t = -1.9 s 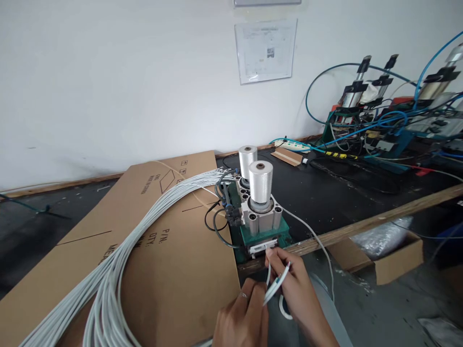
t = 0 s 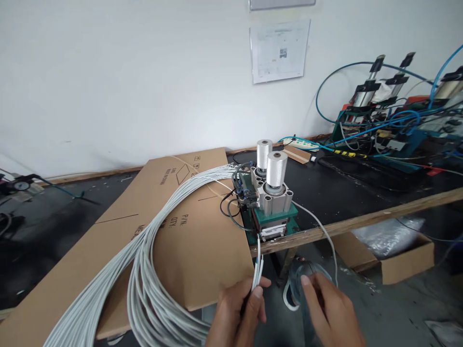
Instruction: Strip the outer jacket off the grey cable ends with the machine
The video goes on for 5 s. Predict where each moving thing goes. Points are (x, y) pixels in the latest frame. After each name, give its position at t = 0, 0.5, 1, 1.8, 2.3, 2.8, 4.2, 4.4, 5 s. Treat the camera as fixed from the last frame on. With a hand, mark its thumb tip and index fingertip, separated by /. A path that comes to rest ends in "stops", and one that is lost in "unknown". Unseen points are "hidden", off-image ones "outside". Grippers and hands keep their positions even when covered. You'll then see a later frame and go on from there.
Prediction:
grey cable: hidden (264, 301) (257, 313) (261, 334) (261, 326) (250, 320) (252, 317) (253, 316) (280, 265)
left hand: (262, 293)/(267, 281) (249, 278)/(258, 284) (260, 283)/(256, 299) (255, 313)/(257, 319) (257, 306)/(255, 313) (255, 288)/(249, 305) (253, 287)/(252, 304) (252, 287)/(254, 303) unknown
right hand: (297, 282)/(303, 302) (269, 285)/(268, 305) (258, 296)/(266, 328) (255, 318)/(263, 345) (258, 309)/(266, 340) (251, 302)/(254, 335) (254, 300)/(248, 326) (255, 301)/(247, 324) (282, 254)/(274, 272)

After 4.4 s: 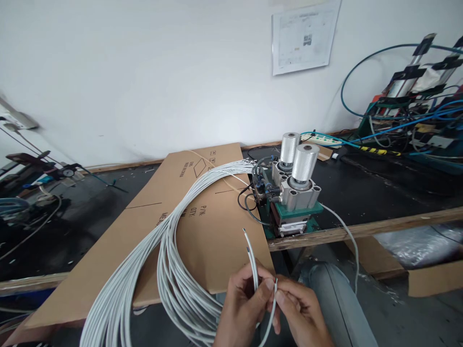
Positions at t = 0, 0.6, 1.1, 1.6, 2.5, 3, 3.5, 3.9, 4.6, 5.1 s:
grey cable: (274, 305) (301, 260) (298, 246) (296, 245) (298, 244) (302, 290) hidden hidden hidden hidden
grey cable: hidden hidden hidden hidden hidden (272, 249) (286, 264) (280, 306) (289, 320) (286, 313)
grey cable: hidden hidden hidden hidden hidden (266, 261) (278, 279) (264, 269) (273, 284) (272, 282)
right hand: (275, 290)/(267, 312) (304, 249)/(294, 266) (300, 232)/(295, 244) (296, 226)/(294, 243) (299, 231)/(296, 248) (303, 277)/(292, 293) (296, 272)/(286, 267) (278, 292)/(277, 318) (285, 318)/(282, 323) (281, 321)/(286, 336)

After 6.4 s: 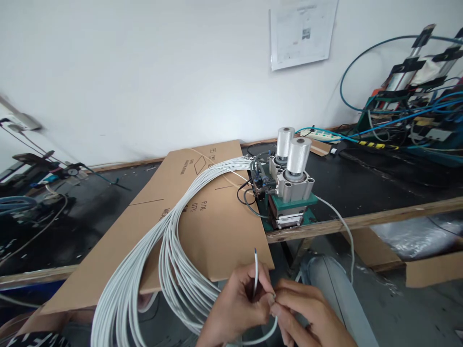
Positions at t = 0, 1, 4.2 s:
grey cable: (276, 320) (272, 304) (295, 232)
left hand: (269, 301)/(264, 297) (273, 281)/(268, 294) unknown
right hand: (273, 299)/(288, 341) (274, 291)/(275, 333) (296, 221)/(288, 232)

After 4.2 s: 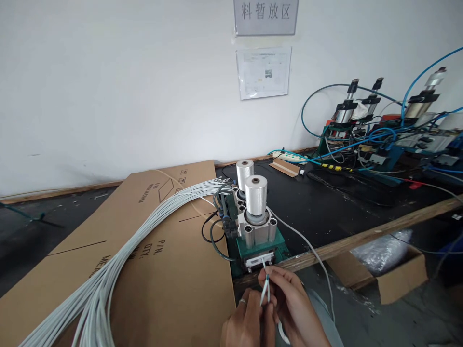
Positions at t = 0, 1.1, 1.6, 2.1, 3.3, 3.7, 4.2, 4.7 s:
grey cable: (267, 281) (271, 308) outside outside outside hidden hidden hidden
grey cable: hidden (256, 308) outside outside (232, 336) outside outside outside
right hand: (266, 267)/(260, 279) (272, 293)/(264, 307) unknown

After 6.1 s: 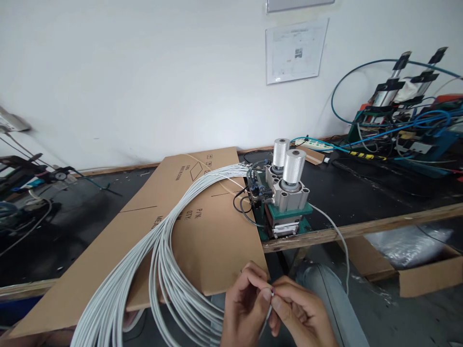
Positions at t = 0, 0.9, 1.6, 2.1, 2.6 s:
grey cable: (269, 310) (268, 303) (281, 291) (291, 253) (291, 249)
right hand: (273, 297)/(264, 315) (270, 296)/(262, 315) (283, 274)/(274, 287) (293, 239)/(282, 247) (292, 233)/(284, 247)

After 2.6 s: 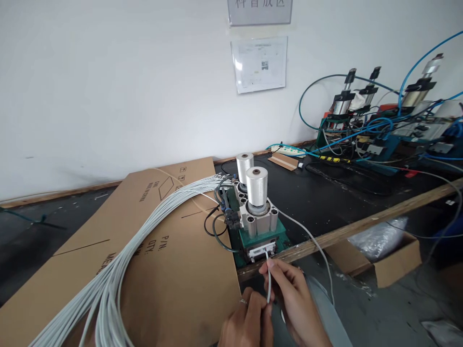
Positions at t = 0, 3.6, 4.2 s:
bundle of grey cables: (113, 278) outside outside
bundle of grey cables: (64, 320) (64, 320) outside

